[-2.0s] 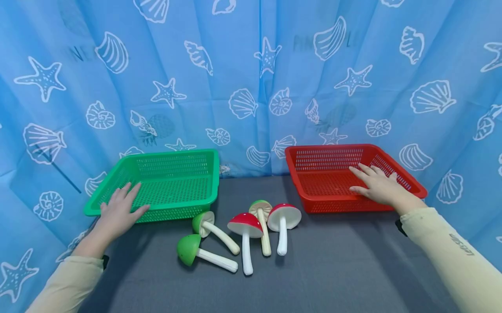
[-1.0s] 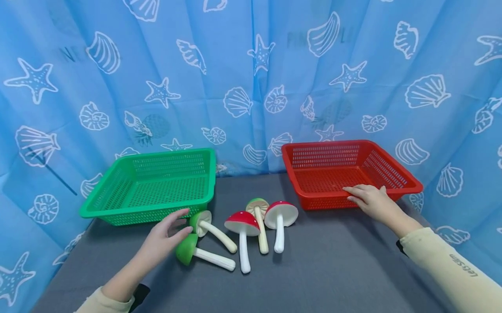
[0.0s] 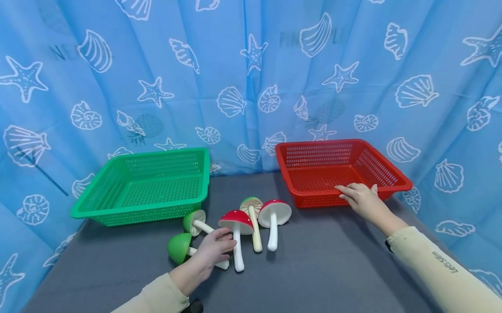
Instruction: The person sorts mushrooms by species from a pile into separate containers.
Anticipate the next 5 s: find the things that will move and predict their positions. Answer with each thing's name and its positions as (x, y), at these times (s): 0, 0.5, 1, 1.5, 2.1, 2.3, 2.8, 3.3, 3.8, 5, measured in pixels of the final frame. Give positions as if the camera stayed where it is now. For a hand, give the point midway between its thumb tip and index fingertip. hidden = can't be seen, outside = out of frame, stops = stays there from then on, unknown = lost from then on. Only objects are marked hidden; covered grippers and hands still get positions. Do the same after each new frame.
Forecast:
red-capped toy mushroom with long white stem: (237, 236) (238, 236) (235, 227) (250, 207) (273, 194) (279, 190) (291, 177) (296, 168) (300, 163) (300, 171)
left hand: (238, 234) (242, 234) (239, 226) (254, 205) (276, 192) (282, 187) (294, 175) (301, 166) (303, 163) (278, 182)

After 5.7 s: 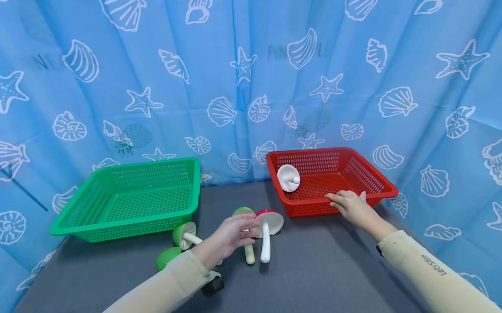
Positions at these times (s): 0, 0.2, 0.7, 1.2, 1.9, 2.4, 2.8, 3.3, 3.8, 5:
red-capped toy mushroom with white stem: (266, 232) (266, 232) (266, 232) (267, 230) (267, 226) (271, 213) (273, 199) (281, 186) (290, 180) (307, 169)
left hand: (260, 218) (259, 223) (261, 235) (272, 239) (272, 233) (276, 220) (278, 205) (285, 192) (295, 184) (311, 175)

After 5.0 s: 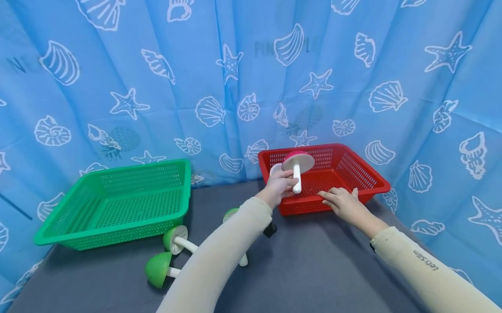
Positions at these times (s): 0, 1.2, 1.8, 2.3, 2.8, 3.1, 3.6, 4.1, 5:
red-capped toy mushroom with white stem: (297, 168) (320, 167) stops
left hand: (302, 174) (284, 177) (244, 183) (206, 187) (175, 204) (159, 215) (150, 220) (146, 224) (144, 224)
right hand: (326, 200) (326, 201) (325, 200) (315, 195) (306, 192) (297, 195) (287, 201) (267, 221) (251, 225)

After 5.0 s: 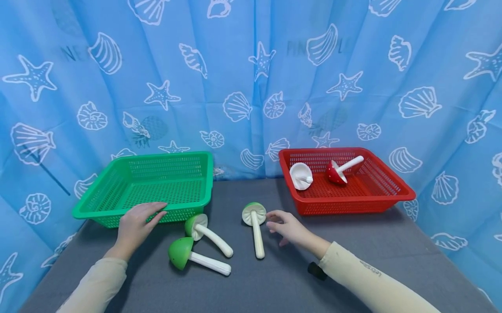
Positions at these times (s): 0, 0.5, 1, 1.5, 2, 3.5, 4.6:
pale green toy mushroom with straight cream stem: (256, 226) (256, 226) (253, 224) (244, 207) (228, 188) (190, 174) (194, 189)
right hand: (271, 221) (264, 223) (260, 222) (251, 206) (236, 186) (195, 174) (229, 204)

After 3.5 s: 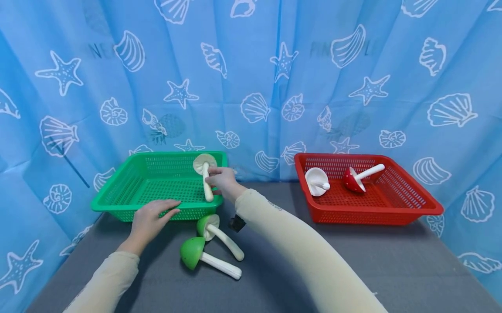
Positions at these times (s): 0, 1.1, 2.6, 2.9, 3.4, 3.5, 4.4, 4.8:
pale green toy mushroom with straight cream stem: (206, 174) (208, 189) stops
green toy mushroom with curved cream stem: (219, 234) (219, 234) (222, 235) (232, 231) (247, 218) (248, 217) (249, 191) (242, 184)
right hand: (210, 174) (242, 206) (227, 233) (236, 230) (252, 217) (253, 215) (255, 190) (248, 181)

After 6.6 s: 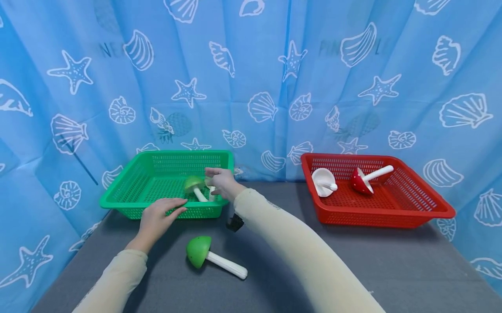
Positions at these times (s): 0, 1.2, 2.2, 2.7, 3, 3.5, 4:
right hand: (210, 175) (242, 194) (244, 225) (238, 237) (233, 243) (223, 251) (221, 261)

